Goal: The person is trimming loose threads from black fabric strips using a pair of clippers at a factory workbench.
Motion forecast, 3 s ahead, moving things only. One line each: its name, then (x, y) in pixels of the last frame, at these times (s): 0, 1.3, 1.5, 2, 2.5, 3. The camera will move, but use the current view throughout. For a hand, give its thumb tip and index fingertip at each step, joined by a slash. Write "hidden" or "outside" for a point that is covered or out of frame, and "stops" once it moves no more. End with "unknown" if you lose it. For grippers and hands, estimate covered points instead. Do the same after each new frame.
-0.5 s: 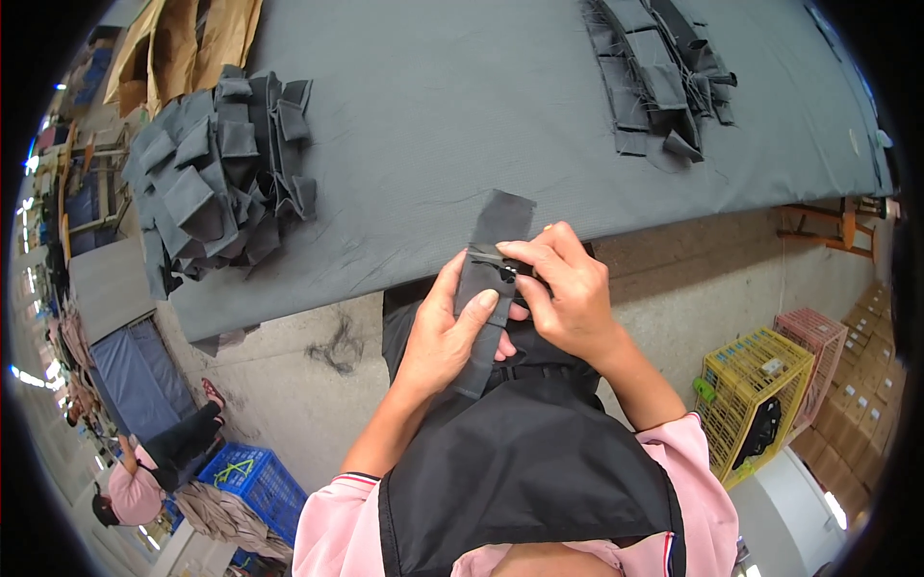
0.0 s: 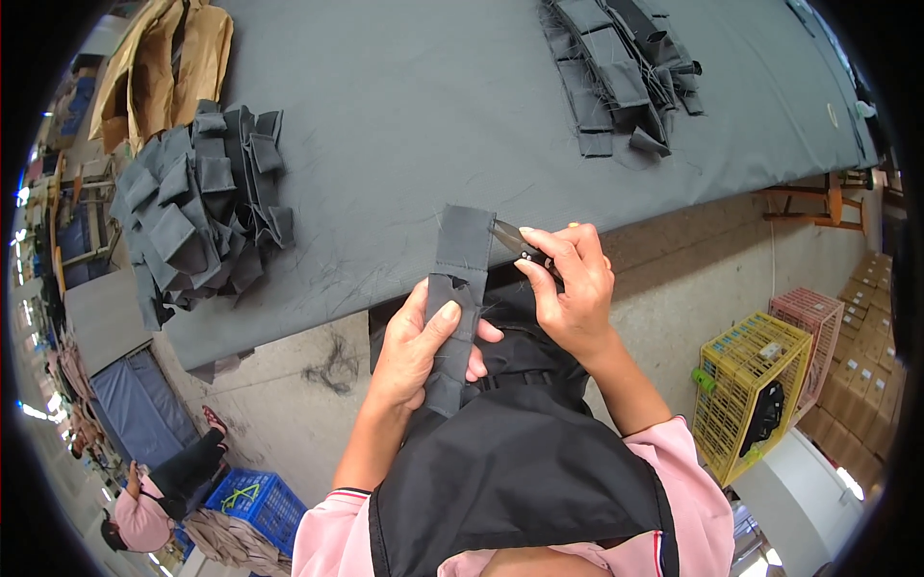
dark gray fabric strip: (455, 300) (396, 252) (391, 250) (378, 253) (338, 258) (335, 256)
black thread clippers: (530, 251) (497, 337) (484, 338) (466, 331) (470, 326) (461, 317)
left hand: (456, 300)/(463, 285) (369, 221)/(397, 219) (363, 219)/(392, 218) (338, 231)/(364, 225) (293, 253)/(317, 230) (284, 258)/(312, 229)
right hand: (524, 260)/(530, 234) (492, 344)/(492, 320) (483, 346)/(481, 324) (470, 338)/(464, 321) (463, 334)/(467, 307) (453, 322)/(458, 297)

